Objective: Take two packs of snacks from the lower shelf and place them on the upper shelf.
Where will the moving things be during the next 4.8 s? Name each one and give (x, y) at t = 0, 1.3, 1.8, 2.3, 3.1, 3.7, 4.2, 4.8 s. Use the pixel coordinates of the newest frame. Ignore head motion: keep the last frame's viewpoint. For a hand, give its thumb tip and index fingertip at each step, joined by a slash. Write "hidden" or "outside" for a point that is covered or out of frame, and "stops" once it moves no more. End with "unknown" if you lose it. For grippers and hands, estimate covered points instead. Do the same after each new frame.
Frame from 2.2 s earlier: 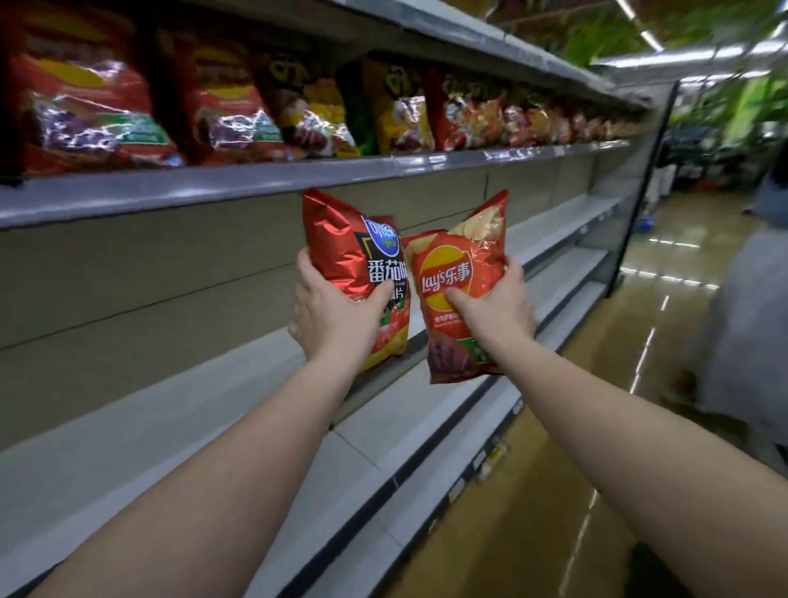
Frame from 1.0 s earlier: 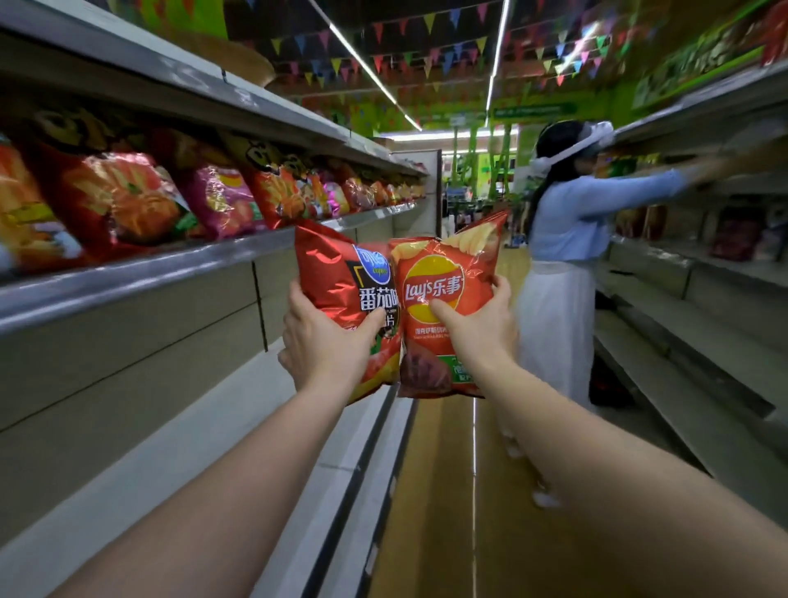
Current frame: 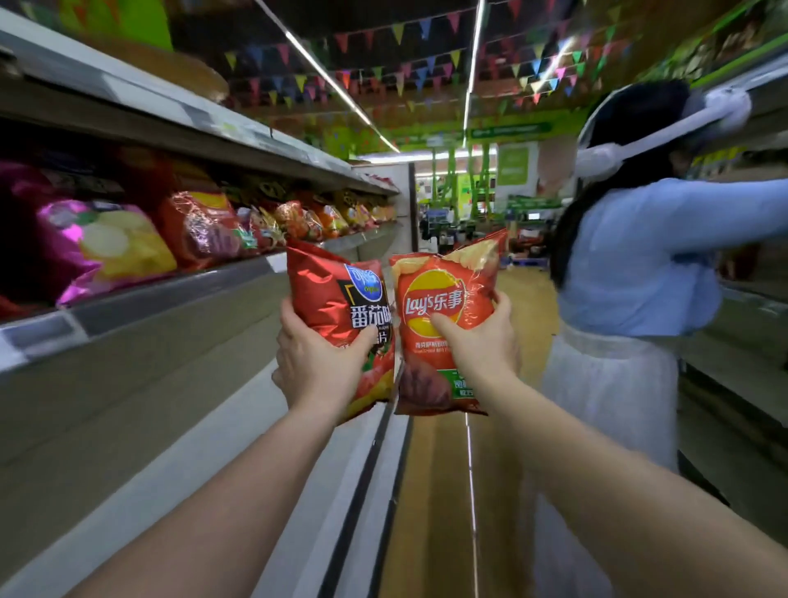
red Copico tomato chips bag: (347, 323) (394, 240) (404, 231) (398, 220) (397, 219) (389, 213) (382, 215) (382, 215)
red Lay's chips bag: (443, 330) (425, 247) (428, 235) (421, 221) (395, 225) (367, 215) (353, 217) (360, 213)
left hand: (372, 323)/(291, 292) (404, 238)/(373, 229) (411, 229)/(387, 221) (405, 217)/(382, 210) (406, 212)/(383, 206) (400, 205)/(376, 202) (390, 207)/(370, 203) (390, 207)/(370, 204)
right hand: (430, 306)/(489, 287) (420, 235)/(440, 227) (425, 226)/(440, 220) (421, 212)/(431, 207) (407, 211)/(402, 212) (381, 199)/(374, 205) (370, 202)/(368, 204) (371, 218)/(368, 202)

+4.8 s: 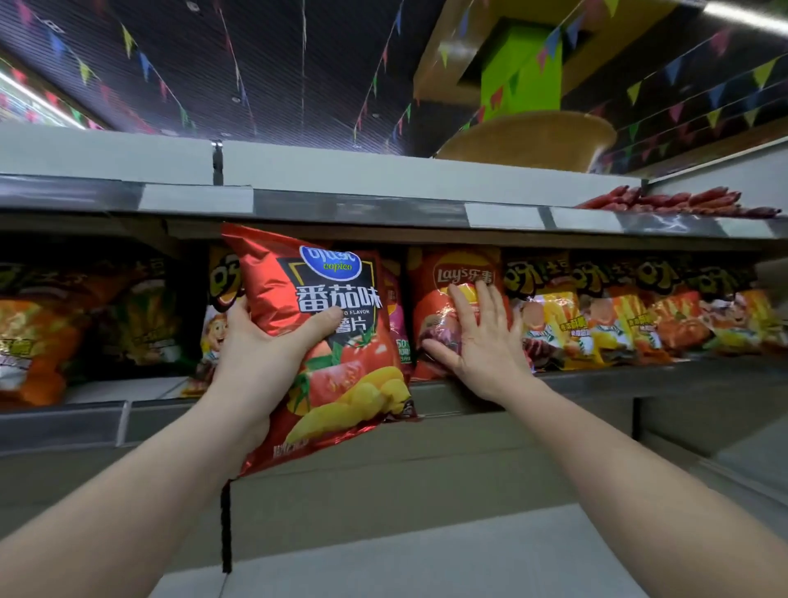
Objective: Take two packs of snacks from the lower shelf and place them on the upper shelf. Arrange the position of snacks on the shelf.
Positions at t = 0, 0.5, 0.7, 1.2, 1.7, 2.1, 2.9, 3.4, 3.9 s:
red Copico tomato chips bag: (323, 343) (257, 362) (179, 373) (62, 363) (93, 331) (92, 329) (80, 329) (62, 324) (31, 327)
left hand: (349, 314)/(291, 294) (283, 319)/(214, 307) (200, 331)/(151, 327) (60, 293)/(7, 307) (104, 289)/(76, 276) (76, 310)/(59, 284) (39, 353)/(46, 295) (63, 352)/(47, 293) (140, 339)/(152, 284)
right hand: (425, 338)/(453, 281) (323, 319)/(323, 298) (229, 318)/(254, 297) (91, 303)/(167, 281) (126, 296)/(192, 277) (107, 310)/(178, 287) (94, 351)/(164, 284) (61, 343)/(76, 282) (206, 315)/(222, 292)

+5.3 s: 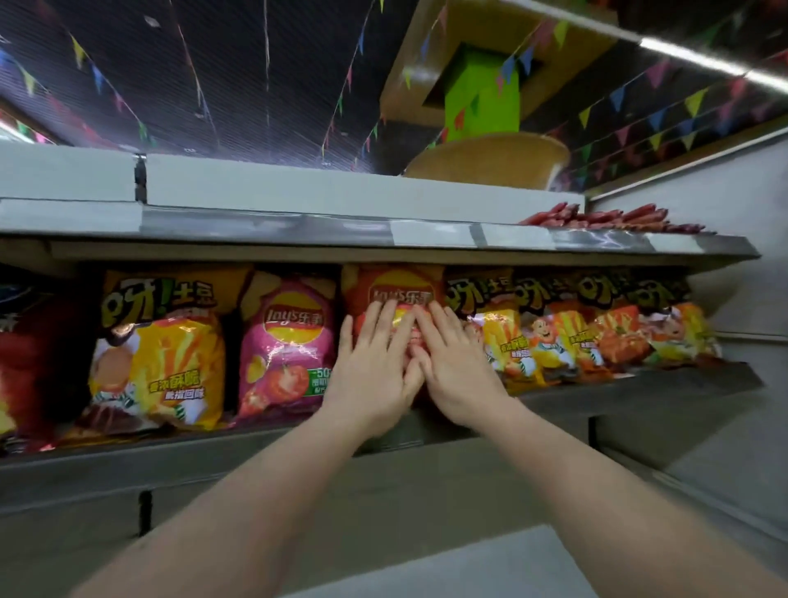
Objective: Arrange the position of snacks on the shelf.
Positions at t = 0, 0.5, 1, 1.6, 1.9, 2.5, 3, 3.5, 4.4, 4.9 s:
yellow potato sticks bag: (160, 351) (160, 351) (160, 351) (160, 351) (160, 351) (160, 351) (160, 351) (160, 351) (167, 350) (176, 358)
left hand: (423, 346)/(412, 295) (423, 360)/(408, 301) (478, 344)/(461, 322) (518, 335)/(494, 295) (590, 315)/(563, 281) (590, 336)/(557, 305) (640, 335)/(616, 300) (633, 341)/(590, 307) (114, 308)/(69, 309) (121, 290)/(171, 309)
right hand: (415, 341)/(415, 300) (408, 345)/(408, 304) (472, 339)/(479, 307) (534, 328)/(536, 290) (592, 316)/(599, 282) (605, 325)/(598, 297) (646, 328)/(649, 300) (645, 301)/(649, 289) (247, 343)/(248, 289) (152, 387)/(127, 317)

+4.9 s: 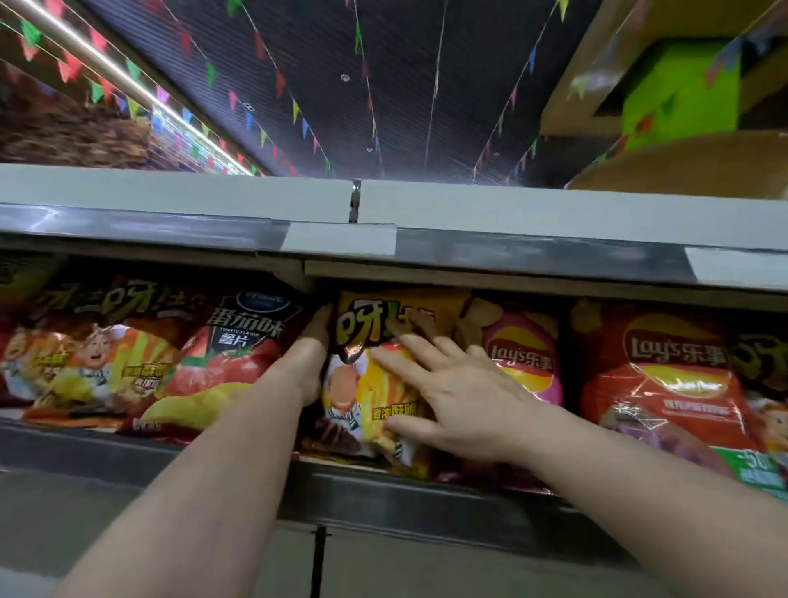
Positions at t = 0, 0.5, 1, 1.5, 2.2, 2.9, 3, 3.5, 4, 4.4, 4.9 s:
red Copico tomato chips bag: (228, 360) (228, 360) (228, 360) (228, 360) (243, 372) (248, 364) (249, 364) (264, 363) (267, 373) (319, 372) (308, 364)
yellow potato sticks bag: (382, 380) (390, 381) (387, 380) (398, 375) stops
orange potato sticks bag: (121, 351) (121, 351) (121, 351) (121, 351) (155, 354) (147, 348) (149, 350) (153, 349) (162, 357) (121, 350) (140, 350)
left hand: (342, 305)/(378, 328) (340, 308)/(362, 335) (320, 325)/(333, 349) (112, 368)/(115, 348) (175, 364)/(176, 329) (162, 361)/(143, 308) (166, 369)/(145, 308) (141, 350)/(143, 314) (174, 355)/(177, 327) (131, 345)/(150, 289) (177, 394)/(174, 319)
right hand: (380, 417)/(361, 338) (395, 427)/(371, 347) (365, 407)/(351, 321) (223, 383)/(244, 326) (173, 377)/(224, 321) (172, 370)/(217, 318) (166, 371)/(220, 317) (176, 376)/(232, 326) (148, 363)/(233, 324) (285, 311)/(337, 336) (268, 318)/(310, 343)

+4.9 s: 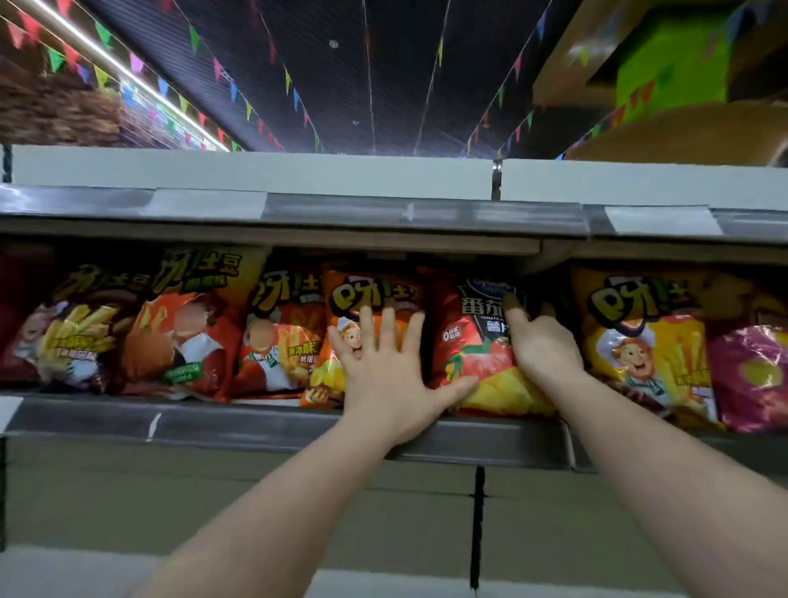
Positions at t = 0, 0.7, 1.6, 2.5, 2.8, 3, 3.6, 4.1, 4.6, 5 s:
red and olive potato sticks bag: (191, 323) (191, 323) (195, 322) (187, 323) (166, 318) (158, 321) (39, 311) outside outside hidden
left hand: (472, 374)/(415, 303) (355, 365)/(333, 308) (177, 322)/(157, 281) (202, 334)/(192, 283) (120, 298)/(84, 281) (109, 304)/(77, 285) (8, 253)/(3, 231) outside outside outside
right hand: (509, 298)/(526, 321) (382, 354)/(381, 304) (202, 281)/(213, 249) (194, 299)/(218, 274) (135, 305)/(193, 283) (144, 315)/(196, 292) (57, 294)/(128, 262) (12, 321)/(96, 290) outside/(3, 263) outside

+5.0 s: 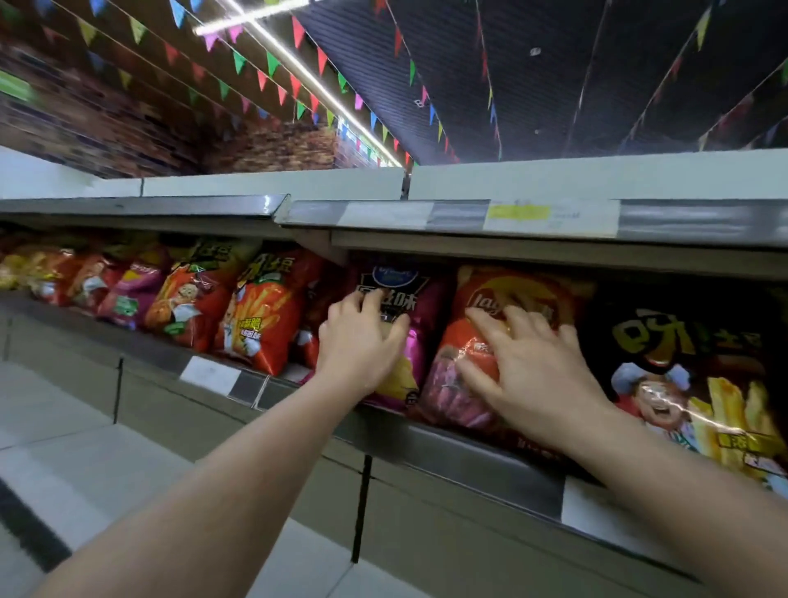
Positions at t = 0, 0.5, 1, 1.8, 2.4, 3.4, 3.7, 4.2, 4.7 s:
red tomato potato sticks bag: (265, 311) (265, 311) (265, 311) (265, 311) (291, 315) (305, 323) (303, 322) (287, 319) (240, 308)
red and olive potato sticks bag: (197, 296) (197, 296) (197, 296) (197, 296) (197, 296) (194, 294) (178, 290) (206, 293) (173, 288)
left hand: (402, 311)/(377, 284) (353, 272)/(364, 289) (383, 278)/(410, 309) (307, 291)/(323, 283) (258, 271)/(262, 274) (225, 264)/(235, 270) (191, 253)/(200, 242) (192, 265)/(197, 272) (176, 255)/(197, 243)
right hand: (450, 346)/(463, 294) (372, 337)/(394, 297) (350, 346)/(393, 302) (297, 305)/(319, 272) (302, 267)/(331, 295) (308, 272)/(321, 305) (305, 269)/(336, 300) (269, 274)/(319, 296) (221, 267)/(262, 241)

